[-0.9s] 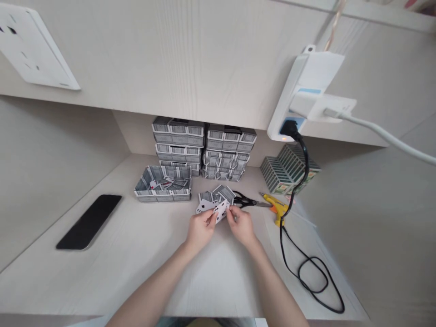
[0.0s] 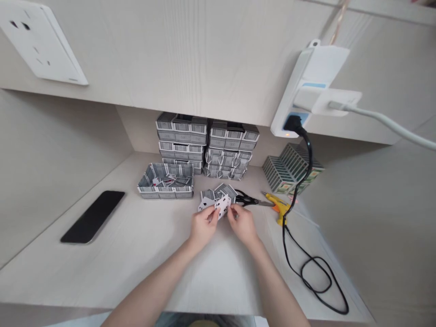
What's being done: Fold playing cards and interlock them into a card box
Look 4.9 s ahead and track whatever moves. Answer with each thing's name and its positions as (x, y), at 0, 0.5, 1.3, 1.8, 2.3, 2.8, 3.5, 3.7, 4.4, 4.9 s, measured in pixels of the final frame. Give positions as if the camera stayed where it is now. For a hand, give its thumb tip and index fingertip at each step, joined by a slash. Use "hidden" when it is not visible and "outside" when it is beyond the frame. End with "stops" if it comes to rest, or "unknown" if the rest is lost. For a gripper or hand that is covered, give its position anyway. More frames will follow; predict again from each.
pair of playing cards: (222, 206) (220, 204) (224, 211) (220, 212) (219, 215) (220, 214) (220, 216) stops
left hand: (220, 212)/(221, 216) (218, 208)/(217, 216) (224, 210)/(225, 210) (218, 208)/(219, 212) (214, 208)/(213, 203) (213, 206)/(213, 204) (215, 207)/(215, 208) (215, 207)/(215, 208) (216, 209)/(216, 210) (218, 210)/(219, 206)
right hand: (229, 210)/(226, 211) (228, 209)/(226, 209) (233, 202)/(220, 205) (229, 207)/(224, 214) stops

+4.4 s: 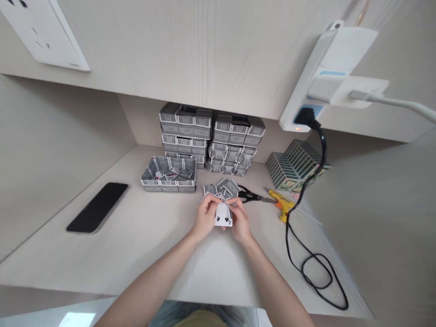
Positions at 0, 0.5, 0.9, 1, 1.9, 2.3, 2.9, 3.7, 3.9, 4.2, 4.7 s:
pair of playing cards: (223, 214) (221, 213) (220, 210) (220, 210) (220, 213) (218, 211) (220, 205) stops
left hand: (219, 204)/(218, 204) (221, 204)/(221, 201) (222, 203)/(223, 199) (221, 203)/(223, 200) (222, 203)/(219, 209) (223, 202)/(218, 193) (223, 203)/(217, 201) (232, 211)/(226, 205) (233, 213)/(226, 204) (232, 210)/(226, 204) (229, 204)/(222, 202)
right hand: (229, 205)/(227, 204) (229, 202)/(226, 205) (227, 204)/(227, 203) (226, 205)/(226, 205) (222, 209)/(226, 213) (224, 204)/(225, 207) (231, 201)/(230, 202) stops

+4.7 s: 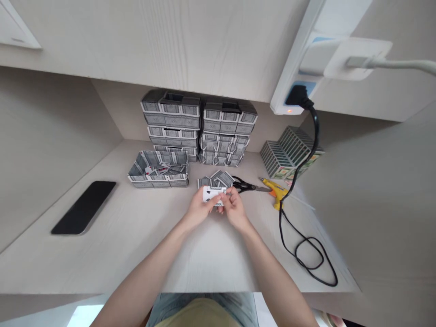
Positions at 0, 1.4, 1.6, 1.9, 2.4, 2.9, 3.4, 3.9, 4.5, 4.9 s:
pair of playing cards: (214, 195) (212, 199) (212, 200) (213, 200) (215, 197) (212, 200) (212, 201) (211, 202) stops
left hand: (222, 196)/(215, 194) (206, 194)/(208, 195) (207, 197)/(208, 197) (208, 196)/(209, 192) (211, 191)/(211, 192) (209, 193)/(209, 193) stops

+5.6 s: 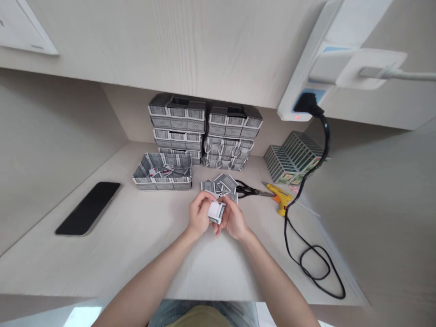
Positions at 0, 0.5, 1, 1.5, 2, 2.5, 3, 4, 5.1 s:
left hand: (212, 201)/(214, 203) (212, 203)/(215, 207) (212, 200)/(216, 199) (217, 196)/(221, 199) (222, 198)/(224, 199) (217, 196)/(223, 202) (218, 198)/(223, 199) (216, 198)/(220, 196) (216, 199)/(217, 199)
right hand: (224, 198)/(215, 204) (221, 200)/(215, 224) (219, 203)/(214, 214) (221, 200)/(210, 209) (219, 203)/(210, 205) (215, 209)/(210, 210) (219, 204)/(213, 209) (224, 199)/(222, 200) (226, 201)/(220, 197)

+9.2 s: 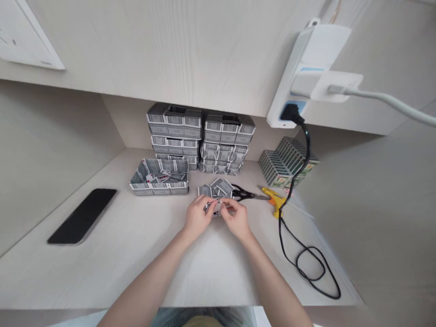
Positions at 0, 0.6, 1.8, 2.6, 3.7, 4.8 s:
pair of playing cards: (215, 208) (217, 206) (219, 207) (218, 206) (218, 205) (224, 201)
left hand: (215, 203)/(216, 205) (215, 204)/(214, 198) (215, 206)/(218, 203) (215, 205)/(215, 197) (211, 201)/(214, 196) (220, 208)/(219, 202)
right hand: (222, 206)/(218, 202) (223, 202)/(222, 199) (226, 203)/(221, 204) (226, 201)/(223, 201) (226, 197)/(221, 201) (229, 197)/(229, 193)

